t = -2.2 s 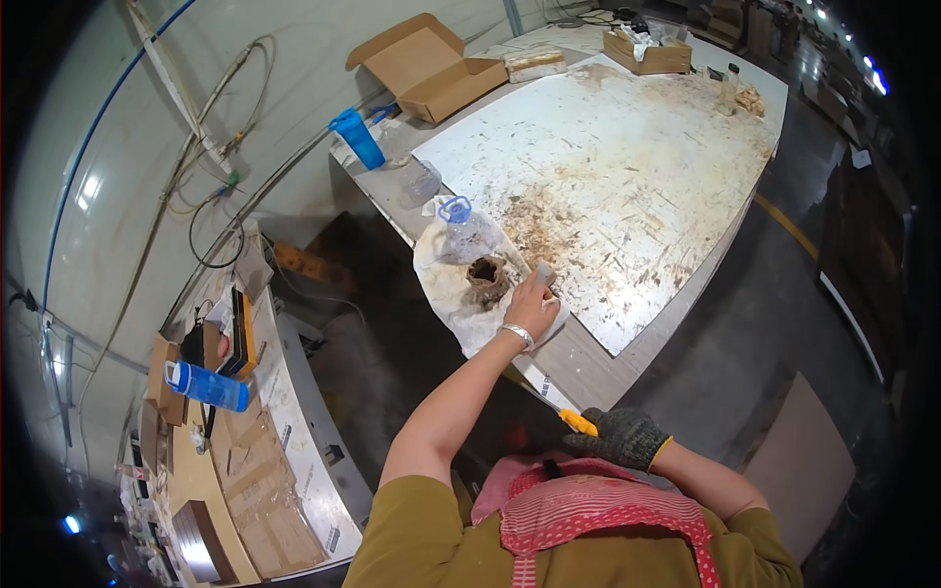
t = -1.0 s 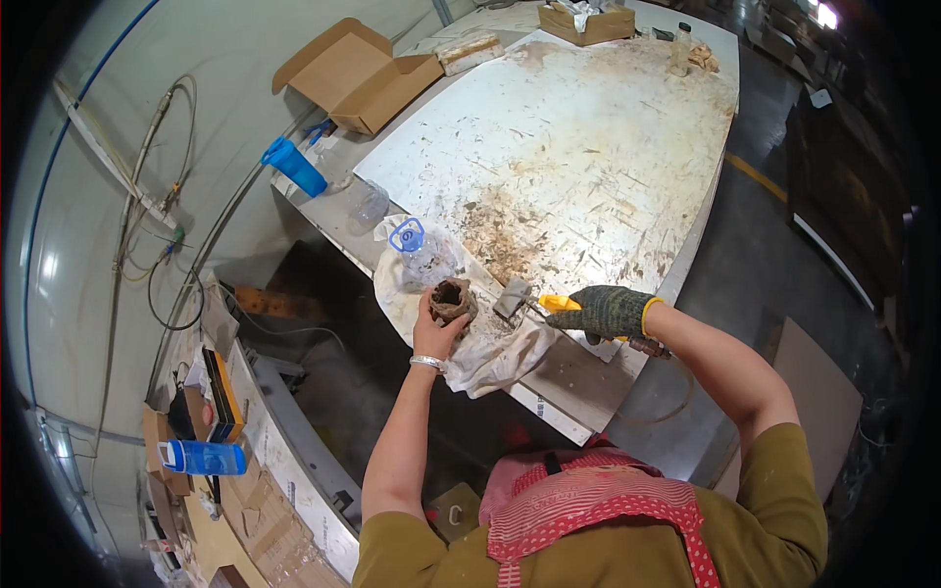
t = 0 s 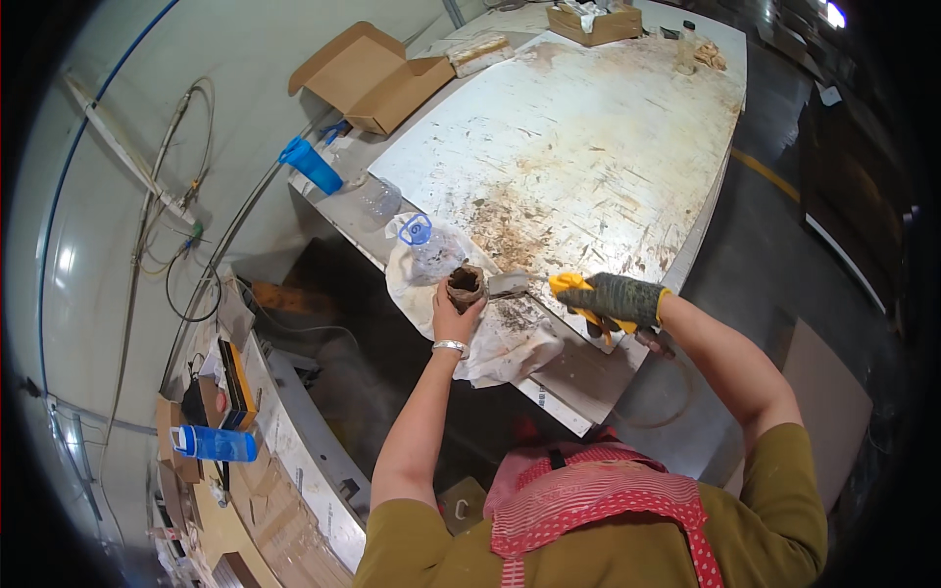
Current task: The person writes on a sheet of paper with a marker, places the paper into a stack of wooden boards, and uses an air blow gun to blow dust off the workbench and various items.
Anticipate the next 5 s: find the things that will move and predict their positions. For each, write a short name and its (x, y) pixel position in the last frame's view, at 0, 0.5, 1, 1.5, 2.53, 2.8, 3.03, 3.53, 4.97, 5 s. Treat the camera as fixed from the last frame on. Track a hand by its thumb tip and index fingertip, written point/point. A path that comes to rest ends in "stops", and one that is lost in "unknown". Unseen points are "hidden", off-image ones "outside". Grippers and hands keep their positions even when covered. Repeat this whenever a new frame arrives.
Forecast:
yellow air blow gun: (572, 287) (540, 247) (493, 233) (474, 203) (670, 331) (747, 424) (778, 483) (796, 532) (818, 236) (814, 226)
left hand: (476, 304)/(448, 281) (423, 250)/(393, 225) (434, 248)/(408, 230) (445, 234)/(423, 218) (629, 434)/(635, 442) (657, 299)/(673, 307) (706, 358)/(701, 351) (663, 334)/(657, 332) (736, 186)/(728, 179) (725, 169)/(716, 160)
right hand: (561, 297)/(585, 322) (525, 254)/(558, 279) (482, 242)/(519, 262) (465, 205)/(487, 232) (667, 345)/(642, 355) (750, 438)/(722, 461) (782, 486)/(762, 490) (800, 530)/(787, 527) (824, 243)/(817, 258) (821, 231)/(814, 244)

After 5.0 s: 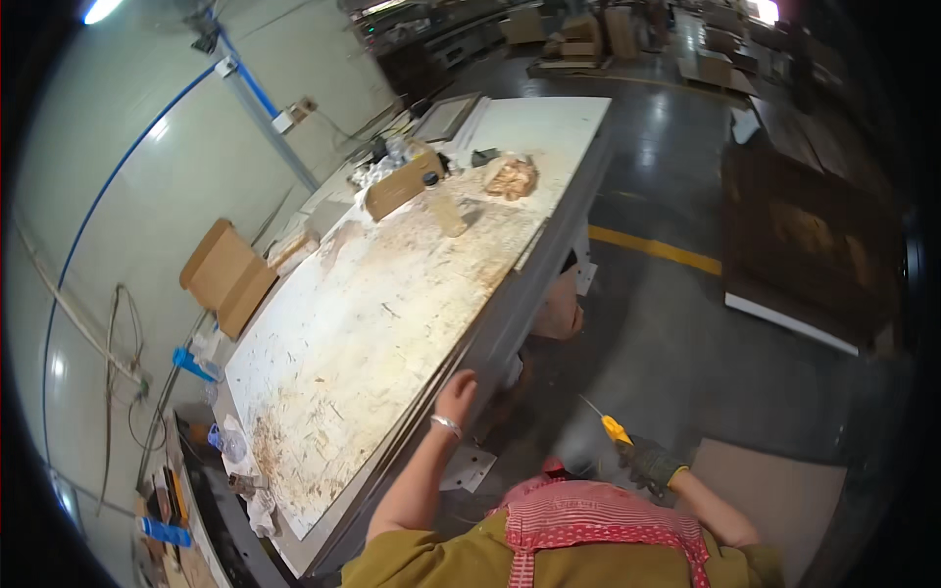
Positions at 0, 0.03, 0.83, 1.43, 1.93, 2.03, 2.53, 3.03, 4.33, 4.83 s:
yellow air blow gun: (615, 429) (601, 420) (555, 235) (574, 196) (573, 202) (582, 187) (574, 146) (561, 128) (399, 138) (414, 122)
crumpled orange-stained rag: (509, 178) (509, 178) (509, 178) (497, 197) (493, 207) (488, 193) (510, 207) stops
dark grey sanding sponge: (484, 156) (484, 156) (484, 156) (484, 156) (484, 156) (484, 156) (458, 138) (478, 159) (458, 142) (463, 157)
left hand: (474, 392)/(471, 381) (457, 375)/(453, 363) (476, 201)/(464, 191) (497, 220)/(489, 206) (507, 224)/(494, 214) (502, 206)/(486, 199) (472, 152)/(462, 136) (487, 170)/(469, 165) (472, 175)/(447, 174) (483, 208)/(458, 206)
right hand: (613, 447)/(618, 453) (602, 435)/(608, 439) (560, 238)/(572, 253) (573, 194)/(592, 210) (580, 204)/(585, 206) (589, 202)/(590, 206) (576, 146)/(581, 156) (569, 130)/(571, 138) (403, 140)/(410, 147) (412, 126)/(421, 134)

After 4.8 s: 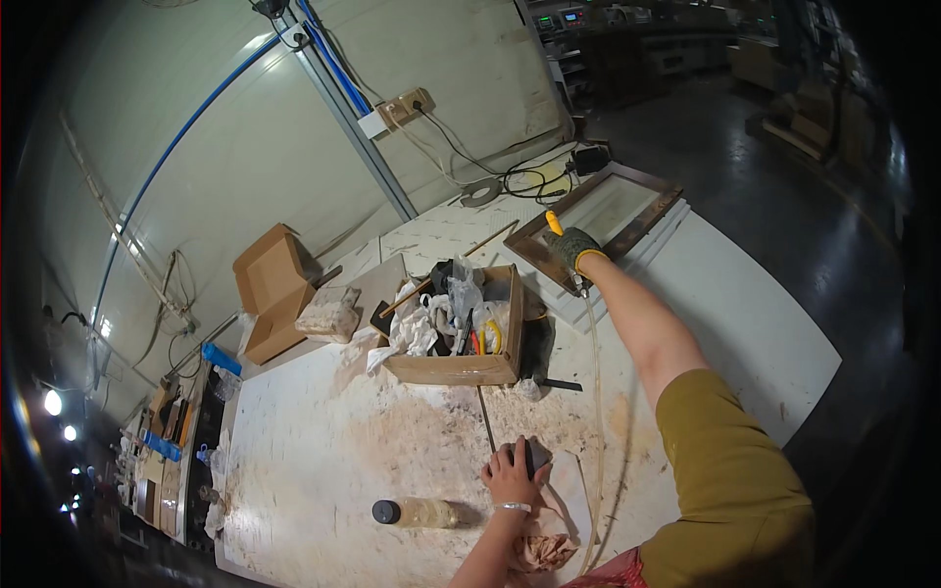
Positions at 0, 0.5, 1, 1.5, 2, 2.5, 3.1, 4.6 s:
yellow air blow gun: (554, 223) (551, 220) (434, 261) (600, 308) (709, 472) (684, 556) (696, 553) (390, 536)
crumpled orange-stained rag: (547, 538) (547, 538) (547, 538) (547, 538) (547, 538) (541, 550) (499, 508) (505, 486)
dark grey sanding sponge: (531, 456) (529, 459) (531, 457) (524, 458) (529, 452) (461, 401) stops
left hand: (548, 467)/(520, 440) (546, 471)/(520, 447) (547, 472)/(523, 445) (539, 473)/(517, 445) (537, 464)/(517, 435) (576, 516)/(577, 478) (494, 490)/(479, 478) (321, 474)/(317, 461)
right hand: (544, 236)/(560, 246) (543, 226)/(557, 241) (428, 275)/(453, 284) (603, 323)/(611, 341) (705, 491)/(708, 494) (677, 578)/(687, 570) (686, 578)/(692, 568) (419, 553)/(403, 572)

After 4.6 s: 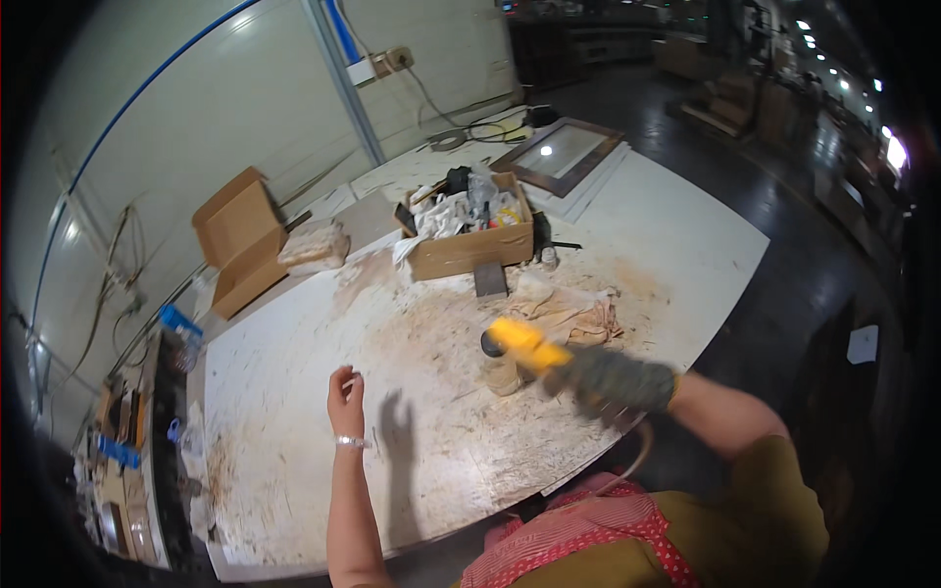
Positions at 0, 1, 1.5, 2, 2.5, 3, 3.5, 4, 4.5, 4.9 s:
yellow air blow gun: (526, 344) (546, 278) (551, 280) (566, 294) (573, 255) (377, 310) (310, 266) (332, 270) (350, 258) (392, 271)
left hand: (360, 380)/(350, 367) (455, 254)/(452, 242) (469, 256)/(465, 242) (467, 262)/(466, 242) (440, 309)/(435, 280) (367, 394)/(363, 379) (361, 469)/(346, 449) (366, 470)/(348, 446) unknown
right hand: (559, 351)/(554, 377) (549, 284)/(551, 303) (561, 280)/(552, 299) (580, 297)/(572, 316) (587, 261)/(576, 284) (382, 320)/(394, 337) (310, 271)/(322, 283) (329, 282)/(345, 290) (346, 264)/(361, 278) (381, 288)/(400, 298)

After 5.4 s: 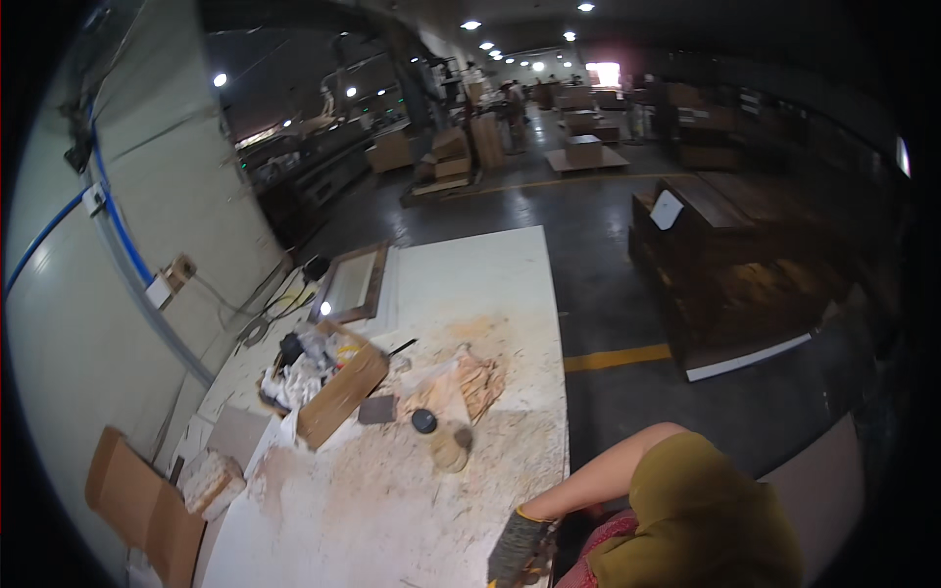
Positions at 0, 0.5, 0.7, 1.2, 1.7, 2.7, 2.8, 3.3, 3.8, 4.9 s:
yellow air blow gun: (493, 581) (633, 460) (659, 504) (628, 494) (656, 494) (647, 553) (621, 574) outside outside outside
left hand: outside outside outside outside outside outside/(483, 587) outside outside unknown
right hand: outside/(532, 586) (632, 461)/(645, 464) (643, 483)/(654, 486) (623, 503)/(633, 506) (653, 479)/(662, 480) (624, 535)/(632, 542) (622, 561)/(625, 570) outside outside outside

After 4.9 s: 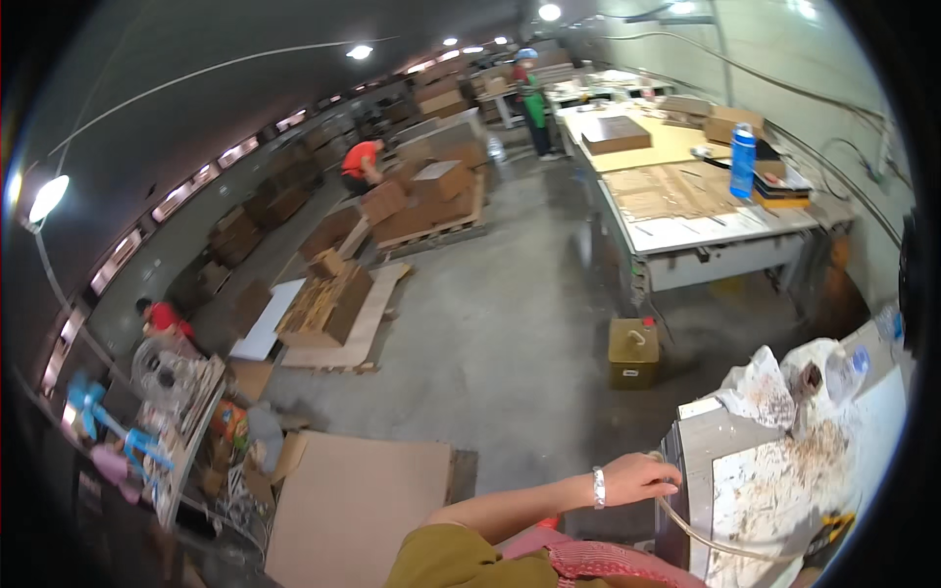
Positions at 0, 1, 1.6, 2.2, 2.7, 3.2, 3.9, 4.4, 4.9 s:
yellow air blow gun: hidden (873, 426) (877, 419) (874, 405) hidden (856, 338) (662, 324) (659, 330) (691, 323)
left hand: (666, 498)/(671, 487) (698, 482)/(711, 480) (789, 313)/(789, 316) (872, 316)/(871, 306) (739, 325)/(741, 327) (728, 385)/(739, 404) (593, 373)/(600, 383) (632, 374)/(639, 377) (655, 346)/(654, 346)

